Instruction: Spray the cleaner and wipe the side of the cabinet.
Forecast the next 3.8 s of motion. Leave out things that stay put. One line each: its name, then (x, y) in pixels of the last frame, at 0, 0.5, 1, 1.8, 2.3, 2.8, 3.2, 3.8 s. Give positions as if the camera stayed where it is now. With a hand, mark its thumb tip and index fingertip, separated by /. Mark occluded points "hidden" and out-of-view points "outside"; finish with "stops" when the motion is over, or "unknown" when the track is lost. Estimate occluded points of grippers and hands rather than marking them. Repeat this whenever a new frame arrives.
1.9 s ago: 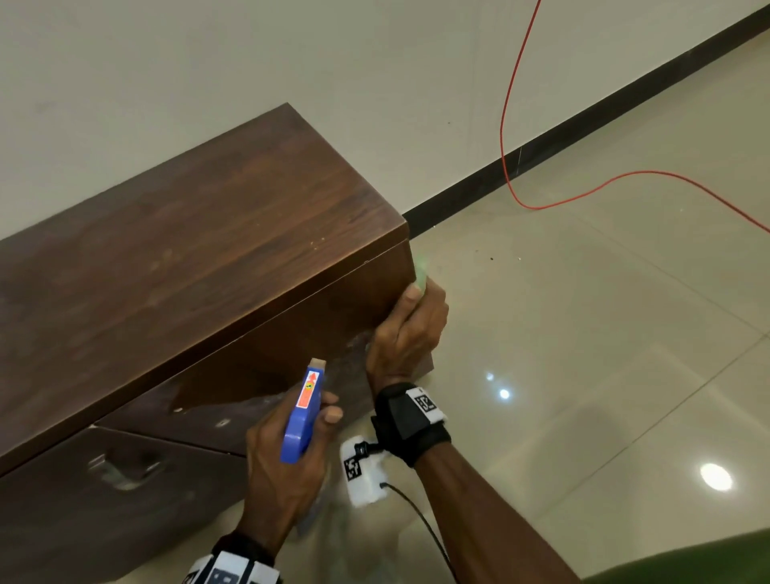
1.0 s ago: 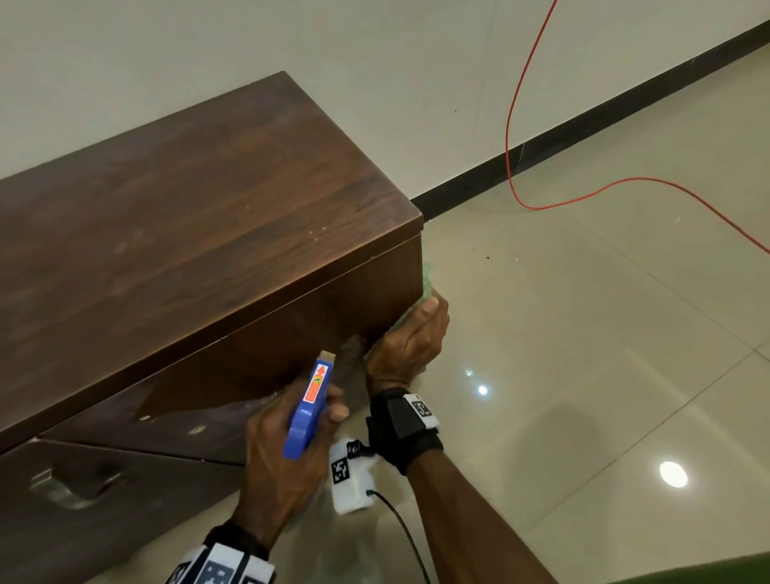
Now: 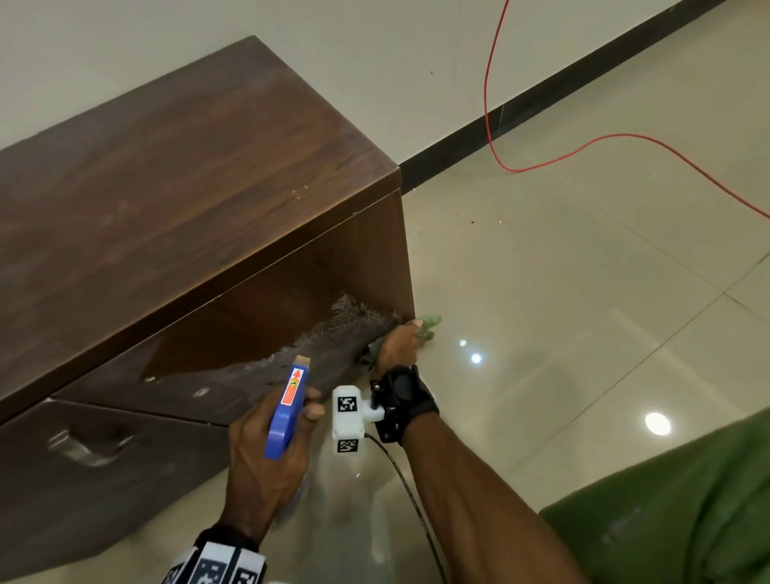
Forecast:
spray bottle with blue nozzle: (285, 431) (252, 462) (240, 470) (172, 507) (114, 560) (104, 572) (125, 560) (162, 540)
green rag: (415, 329) (390, 323) (360, 316) (195, 331) (85, 387) (72, 415) (146, 386) (179, 399)
left hand: (306, 408)/(314, 385) (264, 440)/(282, 422) (250, 442)/(268, 418) (162, 477)/(203, 465) (90, 525)/(146, 519) (88, 539)/(126, 546) (102, 521)/(148, 518) (140, 501)/(188, 486)
right hand: (417, 319)/(414, 331) (372, 330)/(408, 312) (339, 339)/(353, 312) (198, 362)/(192, 330) (73, 427)/(87, 399) (79, 436)/(68, 401) (129, 421)/(134, 390) (197, 414)/(177, 405)

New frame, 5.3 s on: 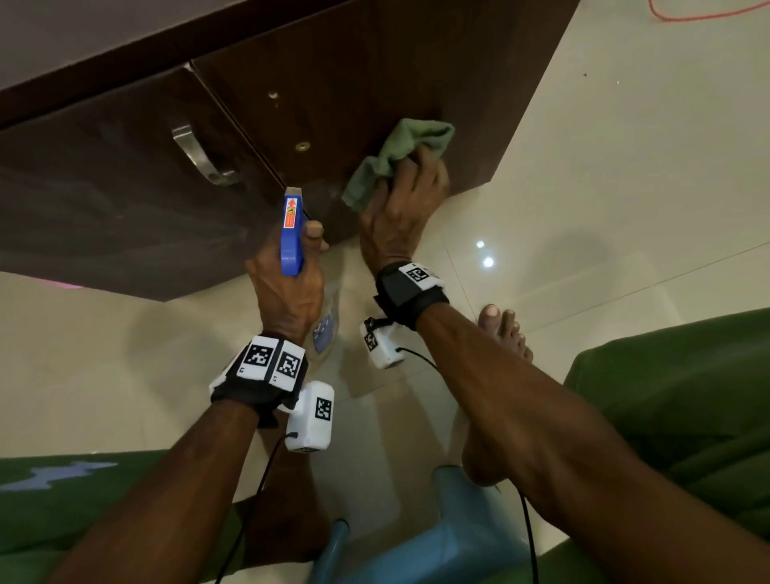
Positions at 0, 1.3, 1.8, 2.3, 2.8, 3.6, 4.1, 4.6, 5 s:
spray bottle with blue nozzle: (301, 263) (324, 256) (304, 251) (274, 259) (248, 270) (271, 261) (285, 255) (229, 277) (185, 301)
green rag: (396, 153) (353, 228) (337, 239) (317, 220) (304, 200) (333, 210) (443, 204) (323, 203) (262, 181)
left hand: (307, 217)/(315, 235) (343, 213)/(336, 239) (318, 205)/(322, 230) (275, 209)/(295, 238) (245, 216)/(270, 241) (269, 202)/(289, 233) (286, 207)/(304, 225) (212, 224)/(245, 236) (156, 244)/(204, 252)
right hand: (387, 179)/(395, 164) (369, 212)/(375, 219) (352, 221)/(347, 228) (336, 199)/(328, 207) (324, 221)/(310, 208) (308, 232)/(300, 223) (420, 217)/(409, 210) (336, 219)/(314, 213) (266, 203)/(246, 181)

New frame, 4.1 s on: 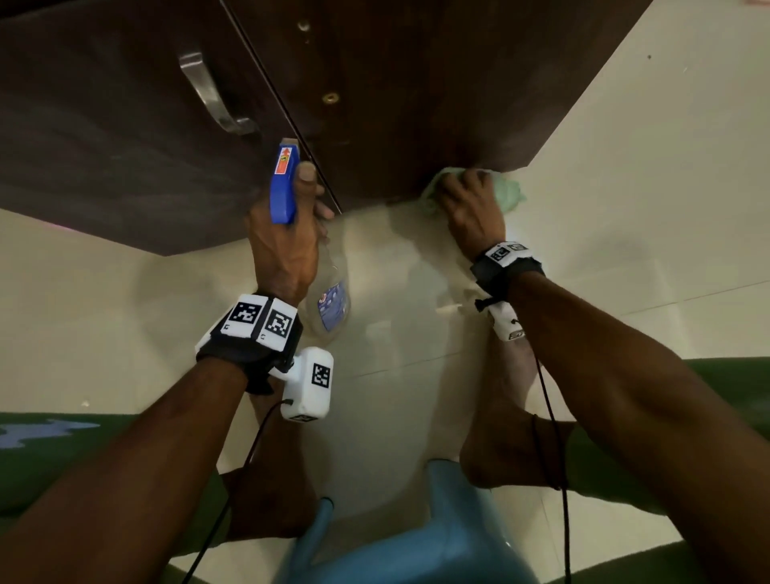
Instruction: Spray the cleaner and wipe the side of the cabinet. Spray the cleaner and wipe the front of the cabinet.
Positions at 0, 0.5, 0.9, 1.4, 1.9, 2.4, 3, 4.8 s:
spray bottle with blue nozzle: (298, 223) (234, 240) (183, 262) (131, 254) (92, 289) (54, 318) (18, 328) hidden
green rag: (474, 185) (344, 169) (281, 134) (75, 89) (2, 131) outside (91, 195) hidden
left hand: (305, 167)/(322, 191) (219, 177)/(256, 196) (153, 193)/(208, 209) (106, 193)/(135, 238) (3, 242)/(114, 254) outside/(62, 276) outside/(23, 281) unknown
right hand: (447, 196)/(436, 188) (357, 188)/(333, 178) (282, 161)/(262, 132) (107, 150)/(67, 107) outside outside (93, 242)/(90, 228) unknown

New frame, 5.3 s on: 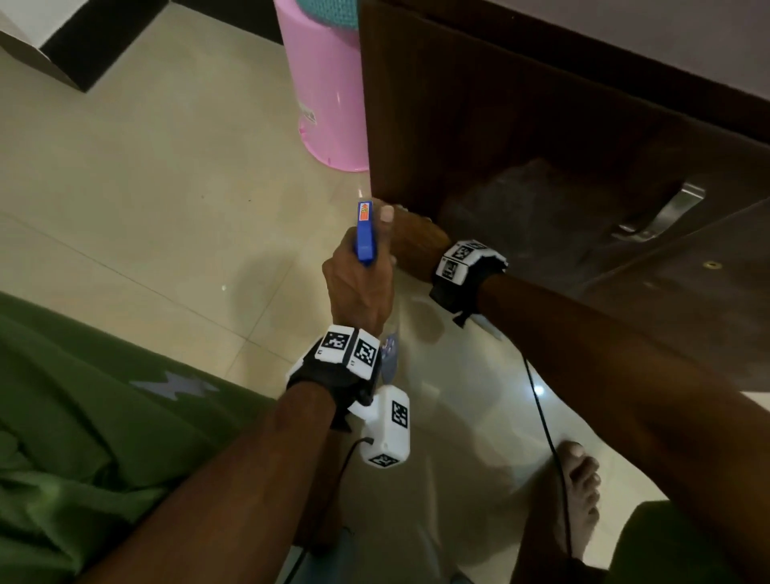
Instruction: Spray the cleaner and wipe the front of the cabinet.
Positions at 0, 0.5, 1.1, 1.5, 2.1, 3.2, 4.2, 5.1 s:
spray bottle with blue nozzle: (372, 266) (364, 264) (371, 273) (397, 279) (422, 278) (431, 277) (528, 293) (518, 301)
green rag: (402, 211) (359, 180) (412, 176) (431, 226) (460, 234) (466, 280) outside (687, 220)
left hand: (388, 211)/(388, 248) (370, 201)/(376, 246) (381, 205)/(396, 258) (418, 213)/(423, 259) (446, 212)/(446, 263) (456, 214)/(459, 261) (565, 234)/(563, 269) (560, 242)/(552, 281)
right hand: (389, 235)/(370, 216) (387, 225)/(371, 211) (447, 207)/(424, 185) (465, 246)/(436, 223) (483, 255)/(459, 230) (514, 298)/(493, 288) (749, 225)/outside (656, 247)/(710, 215)

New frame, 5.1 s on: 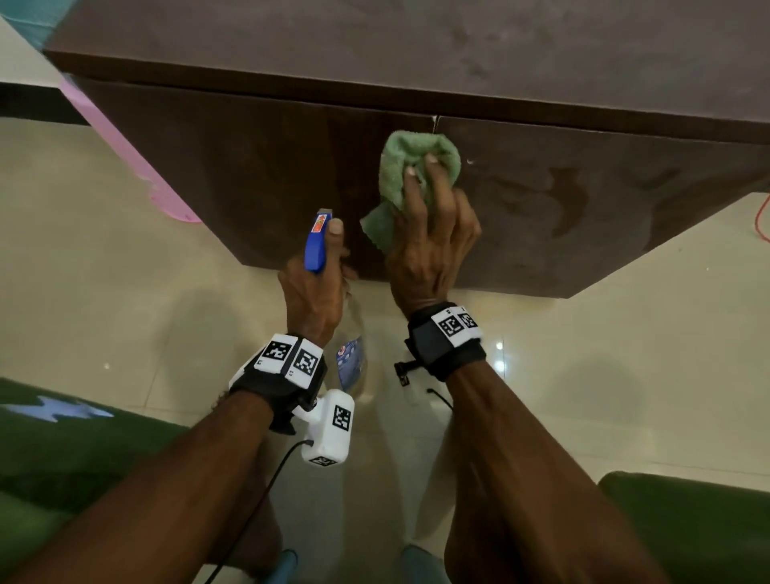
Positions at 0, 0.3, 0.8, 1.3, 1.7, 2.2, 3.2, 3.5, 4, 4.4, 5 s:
spray bottle with blue nozzle: (327, 278) (324, 282) (314, 284) (311, 274) (300, 276) (305, 284) (315, 273) (336, 275) (345, 281) (348, 284) (288, 286)
green rag: (408, 177) (407, 224) (374, 202) (379, 174) (388, 231) (376, 198) (442, 182) (453, 225) (440, 189) (449, 209) (367, 252)
left hand: (334, 221)/(351, 254) (330, 226)/(345, 259) (317, 228)/(326, 263) (316, 215)/(324, 254) (301, 217)/(323, 251) (313, 228)/(319, 269) (322, 213)/(343, 247) (348, 218)/(363, 253) (360, 228)/(371, 258) (361, 231)/(370, 260) (301, 218)/(317, 262)
right hand: (405, 203)/(414, 169) (407, 233)/(414, 218) (368, 186)/(406, 176) (367, 174)/(401, 154) (372, 231)/(408, 216) (370, 185)/(399, 173) (445, 200)/(449, 173) (434, 229)/(423, 206) (426, 200)/(425, 161) (439, 222)/(438, 187) (335, 274)/(311, 264)

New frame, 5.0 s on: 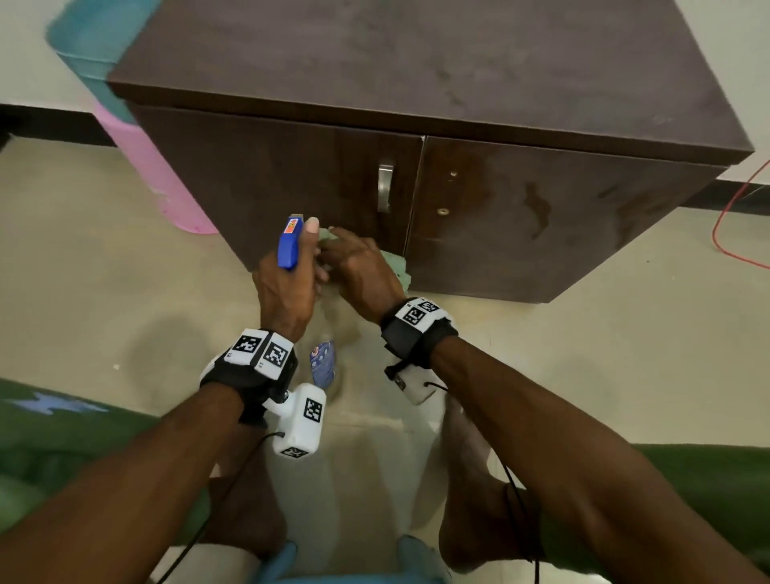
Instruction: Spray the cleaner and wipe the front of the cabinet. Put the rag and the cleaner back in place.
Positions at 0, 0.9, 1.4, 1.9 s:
spray bottle with blue nozzle: (300, 279) outside outside outside
green rag: (367, 255) (26, 83) outside (128, 16)
left hand: (312, 221)/(325, 259) outside outside outside
right hand: (338, 275)/(317, 265) outside outside outside

